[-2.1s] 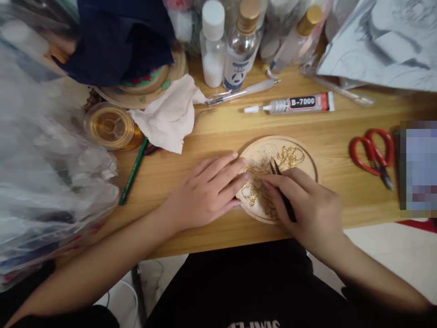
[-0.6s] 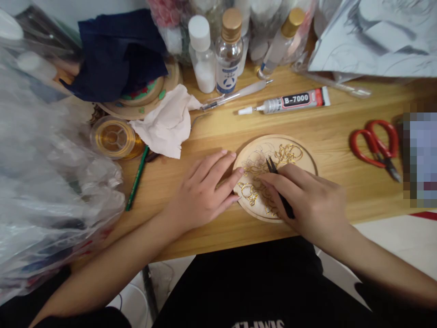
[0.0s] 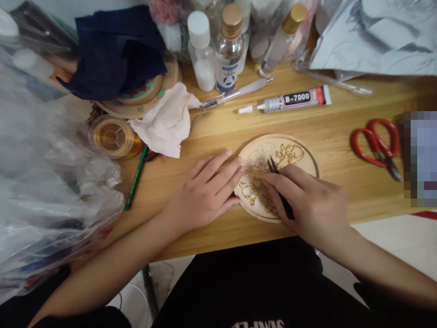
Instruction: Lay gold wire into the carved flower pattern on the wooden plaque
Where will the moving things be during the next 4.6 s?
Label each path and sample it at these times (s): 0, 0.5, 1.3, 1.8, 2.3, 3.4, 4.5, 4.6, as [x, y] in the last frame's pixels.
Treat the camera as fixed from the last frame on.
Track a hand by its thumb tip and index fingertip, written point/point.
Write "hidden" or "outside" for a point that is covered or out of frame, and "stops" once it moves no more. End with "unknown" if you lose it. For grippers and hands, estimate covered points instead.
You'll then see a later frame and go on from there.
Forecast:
black tweezers: [281, 188] [280, 187] [280, 189] [280, 189] [279, 189] [280, 188] [317, 190] [299, 186]
left hand: [240, 197]/[243, 170] [240, 197]/[246, 171] [240, 197]/[244, 169] [241, 199]/[246, 175] stops
right hand: [273, 183]/[265, 179] [271, 183]/[263, 177] [271, 184]/[263, 178] [271, 182]/[264, 177] [271, 182]/[264, 177] [269, 183]/[263, 178] [281, 186]/[274, 170] [273, 185]/[265, 170]

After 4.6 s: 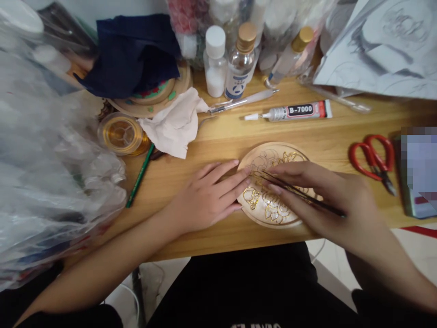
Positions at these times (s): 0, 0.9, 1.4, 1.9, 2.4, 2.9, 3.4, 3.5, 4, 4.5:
black tweezers: [300, 193] [285, 186] [284, 184] [283, 184] [283, 191] [282, 192] [273, 201] [271, 201] [274, 200] [277, 200]
right hand: [276, 190]/[268, 176] [263, 185]/[258, 180] [262, 183]/[257, 178] [261, 183]/[258, 180] [260, 187]/[257, 180] [262, 187]/[256, 181] [256, 189]/[253, 184] [257, 189]/[252, 184] [257, 190]/[252, 183] [259, 193]/[256, 183]

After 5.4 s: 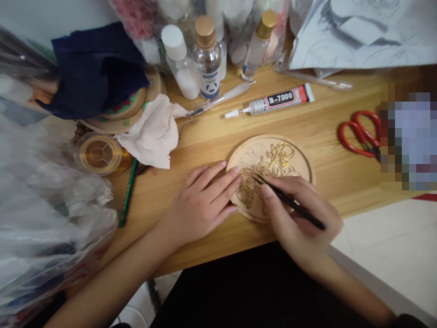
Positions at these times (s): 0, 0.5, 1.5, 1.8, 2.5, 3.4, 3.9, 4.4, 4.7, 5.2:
round wooden plaque with flower pattern: [270, 178] [268, 179] [259, 185] stops
black tweezers: [289, 201] [329, 179] [288, 148] [312, 194] [329, 228] [422, 310] [425, 327] outside [411, 312] outside
short piece of gold wire: hidden hidden hidden hidden hidden [318, 296] [324, 295] [337, 306] [324, 280] [329, 310]
left hand: [235, 204]/[241, 181] [247, 217]/[243, 186] [272, 233]/[264, 223] [270, 232]/[265, 222] [258, 257]/[264, 253] [291, 295]/[310, 311] [315, 299]/[334, 321] [326, 310]/outside [307, 290]/[332, 320] [327, 312]/outside
right hand: [264, 191]/[264, 182] [310, 177]/[311, 160] [275, 153]/[262, 151] [285, 209]/[272, 194] [300, 234]/[291, 233] [337, 277]/[346, 303] [340, 290]/[349, 314] [342, 285]/[351, 308] [339, 271]/[343, 285] [343, 314]/[332, 304]

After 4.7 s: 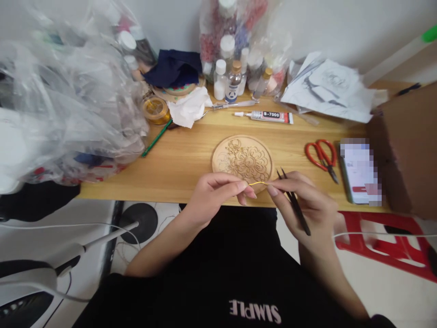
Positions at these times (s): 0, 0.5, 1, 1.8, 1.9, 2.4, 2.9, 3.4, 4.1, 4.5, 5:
round wooden plaque with flower pattern: [242, 164] [242, 164] [242, 164] [242, 164] [242, 164] [242, 164] [242, 166] [247, 158] [248, 155] stops
black tweezers: [295, 202] [285, 215] [295, 244] [285, 233] [283, 234] [305, 249] [306, 195] [284, 176] [281, 182] [278, 189] [278, 188]
short piece of gold wire: [257, 183] [255, 196] [259, 214] [258, 210] [259, 214] [263, 238] [273, 176] [262, 165] [258, 175] stops
left hand: [247, 184]/[254, 191] [254, 196]/[259, 207] [253, 219]/[257, 233] [253, 211]/[253, 219] [258, 214]/[253, 224] [257, 238]/[248, 260] [228, 188]/[229, 148] [239, 188]/[238, 146] [229, 189]/[234, 173] [229, 190]/[235, 173] [232, 195]/[238, 176]
right hand: [270, 191]/[267, 187] [262, 202]/[258, 196] [271, 220]/[267, 219] [269, 217]/[260, 211] [270, 218]/[261, 213] [276, 238]/[270, 243] [285, 183]/[279, 181] [268, 171]/[265, 168] [268, 182]/[263, 170] [272, 187]/[264, 172] [273, 186]/[264, 173]

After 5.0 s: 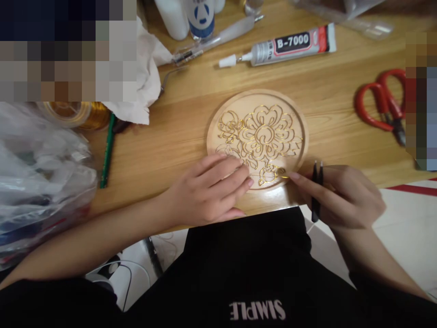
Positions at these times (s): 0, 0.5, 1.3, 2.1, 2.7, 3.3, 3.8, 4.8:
black tweezers: [317, 191] [318, 190] [317, 188] [315, 187] [308, 200] [286, 200] [280, 198] [278, 196]
short piece of gold wire: [282, 176] [282, 174] [282, 173] [279, 170] [275, 180] [249, 175] stops
left hand: [246, 213]/[249, 182] [247, 214]/[248, 181] [244, 214]/[240, 182] [244, 208]/[242, 181] [239, 186]/[248, 180] [240, 188]/[248, 183] stops
right hand: [303, 179]/[293, 174] [307, 178]/[290, 171] [301, 175]/[293, 172] [299, 175]/[289, 170] [291, 187]/[285, 182] [274, 190]/[258, 178] [267, 188]/[254, 179] [272, 190]/[257, 179]

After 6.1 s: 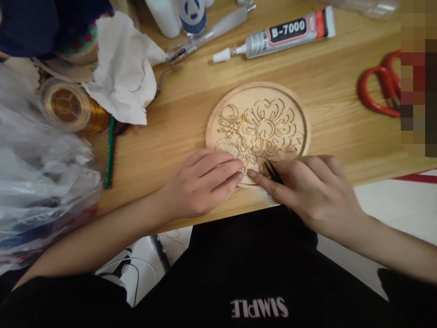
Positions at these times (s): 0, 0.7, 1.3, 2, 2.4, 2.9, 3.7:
round wooden plaque with flower pattern: [259, 135] [259, 135] [259, 135] [259, 135] [246, 135] [239, 133] [239, 132]
black tweezers: [279, 186] [279, 185] [293, 189] [317, 190] [329, 190] [295, 178] [300, 177]
left hand: [237, 184]/[243, 178] [238, 183]/[245, 179] [239, 184]/[242, 179] [243, 186]/[251, 176] [257, 183]/[261, 162] [257, 183]/[258, 172] [256, 191]/[262, 182]
right hand: [275, 181]/[255, 172] [277, 180]/[257, 173] [272, 181]/[264, 168] [288, 173]/[278, 160] [293, 185]/[288, 174] [275, 177]/[265, 171] [276, 176]/[267, 171]

